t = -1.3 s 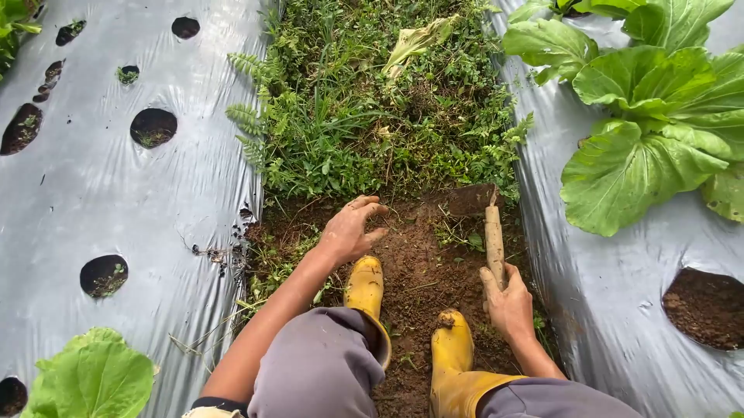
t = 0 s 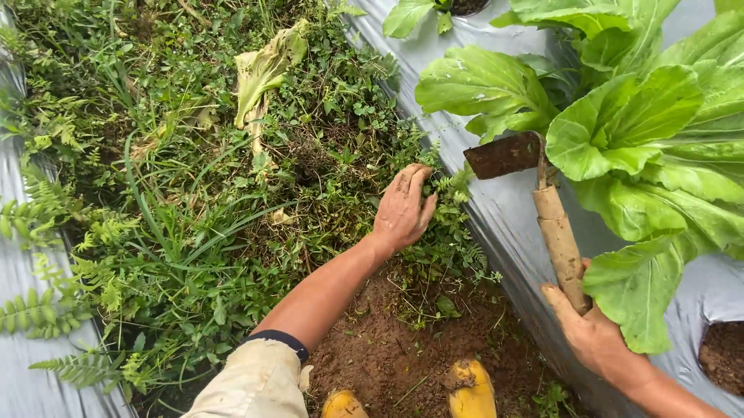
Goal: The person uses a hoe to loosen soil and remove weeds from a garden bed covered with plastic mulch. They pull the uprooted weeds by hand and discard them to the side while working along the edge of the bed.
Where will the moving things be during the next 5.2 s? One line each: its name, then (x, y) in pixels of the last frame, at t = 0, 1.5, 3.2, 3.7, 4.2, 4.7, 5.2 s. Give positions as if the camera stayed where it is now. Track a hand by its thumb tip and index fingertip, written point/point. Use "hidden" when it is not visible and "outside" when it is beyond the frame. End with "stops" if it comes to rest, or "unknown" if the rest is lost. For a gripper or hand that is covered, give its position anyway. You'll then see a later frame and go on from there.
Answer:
hand hoe with wooden handle: (550, 209) (488, 272) (465, 229) (475, 262) (478, 293) (480, 284) (498, 284)
left hand: (438, 198)/(433, 174) (436, 239)/(431, 234) (437, 221)/(426, 244) (401, 226)/(416, 221) (398, 239)/(390, 225) (395, 248)/(385, 263) (420, 249)/(411, 241)
right hand: (544, 304)/(556, 278) (481, 322)/(500, 312) (477, 288)/(492, 269) (474, 318)/(491, 307) (462, 344)/(475, 340) (464, 337)/(475, 336) (468, 328)/(477, 334)

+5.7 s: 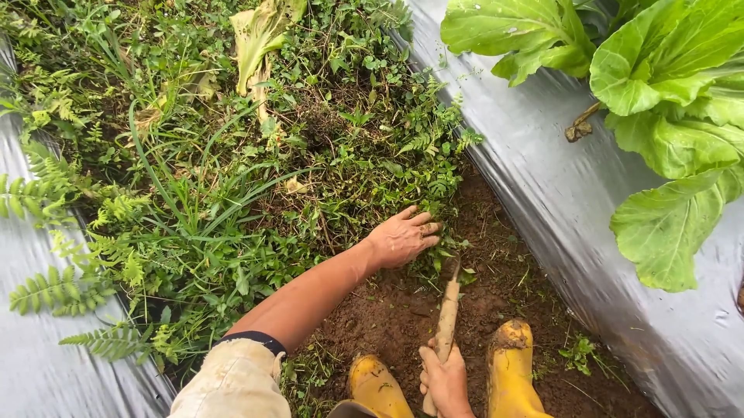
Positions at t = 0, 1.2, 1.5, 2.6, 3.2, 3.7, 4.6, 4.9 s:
hand hoe with wooden handle: (450, 301) (468, 277) (480, 253) (481, 227) (461, 204) (471, 211) (455, 235) (455, 206)
left hand: (412, 243)/(439, 236) (416, 267)/(443, 251) (399, 263)/(429, 260) (397, 249)/(387, 246) (393, 246)/(387, 243) (384, 244)/(388, 245) (383, 245)/(385, 245) (383, 249)/(393, 241)
right hand: (423, 345)/(429, 346) (439, 319)/(445, 319) (458, 298)/(465, 303) (457, 273)/(467, 277) (451, 253)/(466, 245) (459, 263)/(468, 263) (441, 285)/(446, 290) (442, 258)/(449, 261)

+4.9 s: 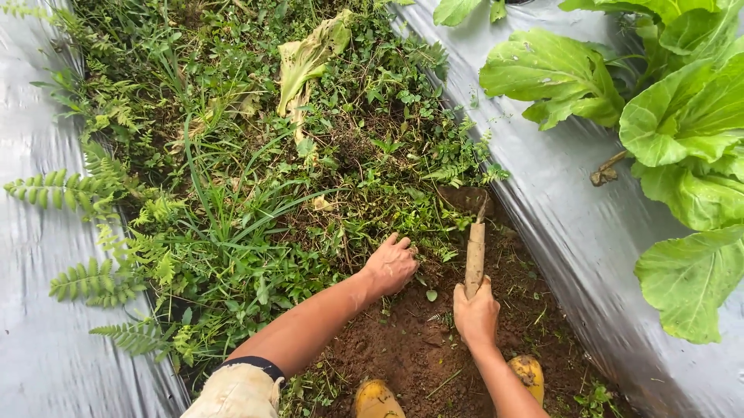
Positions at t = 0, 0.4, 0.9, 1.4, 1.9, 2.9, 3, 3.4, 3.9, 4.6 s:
hand hoe with wooden handle: (477, 238) (478, 286) (473, 273) (481, 248) (480, 277) (488, 271) (482, 289) (469, 306) (457, 308) (457, 301)
left hand: (402, 273)/(412, 267) (411, 270)/(444, 254) (420, 262)/(450, 241) (426, 265)/(449, 244) (414, 264)/(444, 251) (406, 286)/(421, 285) (394, 285)/(430, 282) (401, 284)/(411, 272) (384, 268)/(375, 278) (388, 257)/(382, 255)
right hand: (460, 288)/(466, 291) (449, 329)/(451, 331) (451, 316)/(457, 322) (458, 299)/(465, 302) (457, 319)/(461, 325) (460, 322)/(464, 321) (455, 332)/(458, 333) (440, 354)/(444, 354) (434, 359)/(438, 360) (436, 346)/(440, 347)

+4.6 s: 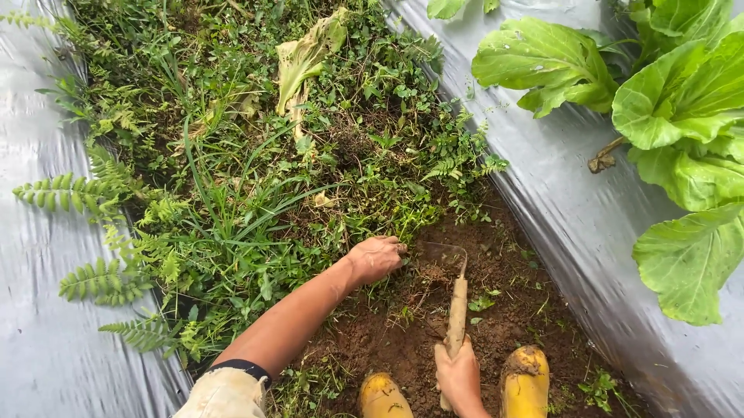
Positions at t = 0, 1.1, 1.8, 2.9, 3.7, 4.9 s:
hand hoe with wooden handle: (459, 294) (434, 299) (474, 247) (452, 250) (454, 208) (433, 282)
left hand: (389, 251)/(384, 250) (367, 255)/(366, 261) (372, 257)/(368, 260) (375, 257)/(371, 263) (377, 260)/(373, 263) (381, 275)/(407, 266)
right hand: (439, 339)/(443, 339) (410, 348)/(416, 350) (438, 296)/(444, 293) (433, 297)/(437, 298) (436, 265)/(440, 260) (414, 327)/(421, 324)

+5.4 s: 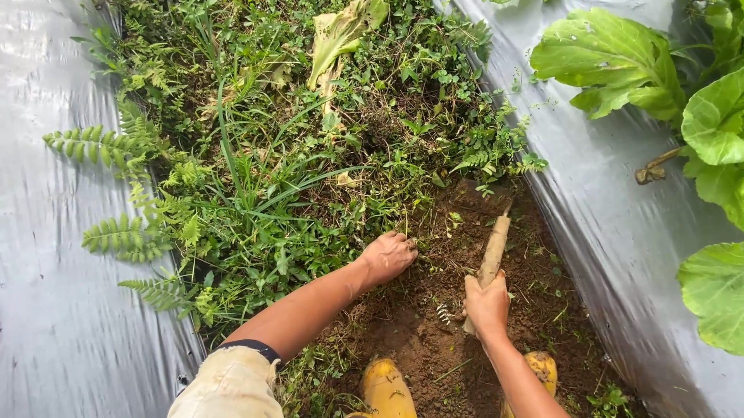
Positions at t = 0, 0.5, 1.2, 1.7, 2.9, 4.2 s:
hand hoe with wooden handle: (498, 235) (501, 244) (481, 265) (434, 291) (459, 217) (469, 238)
left hand: (403, 262)/(399, 264) (392, 255)/(413, 248) (397, 253)/(405, 252) (395, 260)/(421, 253) (399, 252)/(404, 250) (392, 270)/(377, 273)
right hand: (469, 281)/(476, 277) (462, 283)/(471, 286) (443, 304)/(451, 304) (413, 340)/(419, 339) (437, 270)/(441, 267) (437, 288)/(445, 285)

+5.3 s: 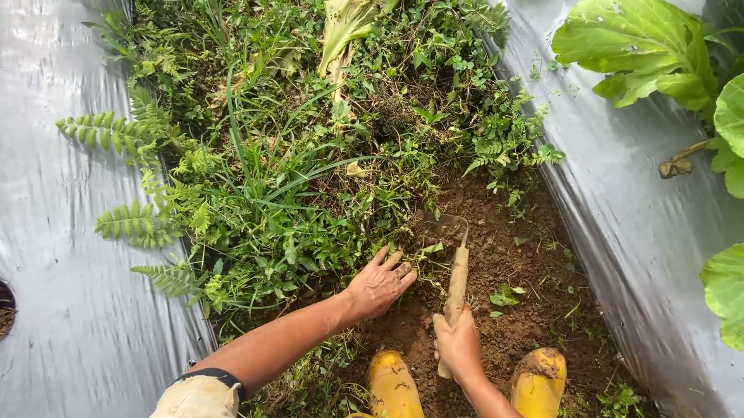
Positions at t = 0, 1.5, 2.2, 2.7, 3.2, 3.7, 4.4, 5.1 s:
hand hoe with wooden handle: (460, 265) (459, 312) (504, 293) (441, 313) (453, 286) (440, 282) (375, 282) outside
left hand: (383, 288)/(417, 271) (374, 302)/(394, 270) (395, 288)/(382, 264) (375, 311)/(381, 274) (347, 311)/(349, 278) (345, 312)/(347, 281) (330, 309)/(350, 273) (328, 288)/(347, 257)
right hand: (435, 316)/(442, 313) (441, 364)/(448, 360) (469, 337)/(477, 337) (418, 370)/(423, 369) (426, 338)/(432, 334) (415, 335)/(423, 331) (383, 339)/(397, 316) (422, 72)/(446, 58)

